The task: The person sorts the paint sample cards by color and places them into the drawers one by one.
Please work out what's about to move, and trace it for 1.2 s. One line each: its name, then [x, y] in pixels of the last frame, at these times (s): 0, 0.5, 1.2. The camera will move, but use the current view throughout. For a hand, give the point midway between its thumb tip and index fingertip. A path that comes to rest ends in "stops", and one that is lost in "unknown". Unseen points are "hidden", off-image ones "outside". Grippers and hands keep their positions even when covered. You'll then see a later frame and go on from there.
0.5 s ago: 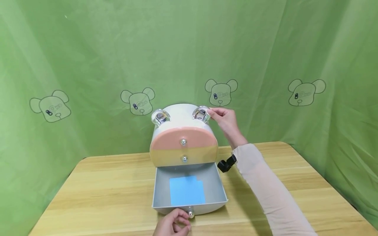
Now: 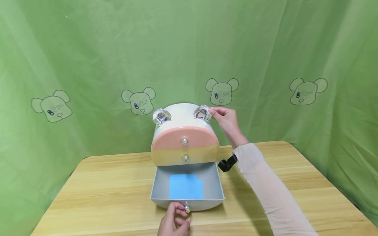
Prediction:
gray plastic drawer with silver knob: [188, 189] [188, 183] [187, 174]
left hand: [198, 212] [198, 198] [199, 181]

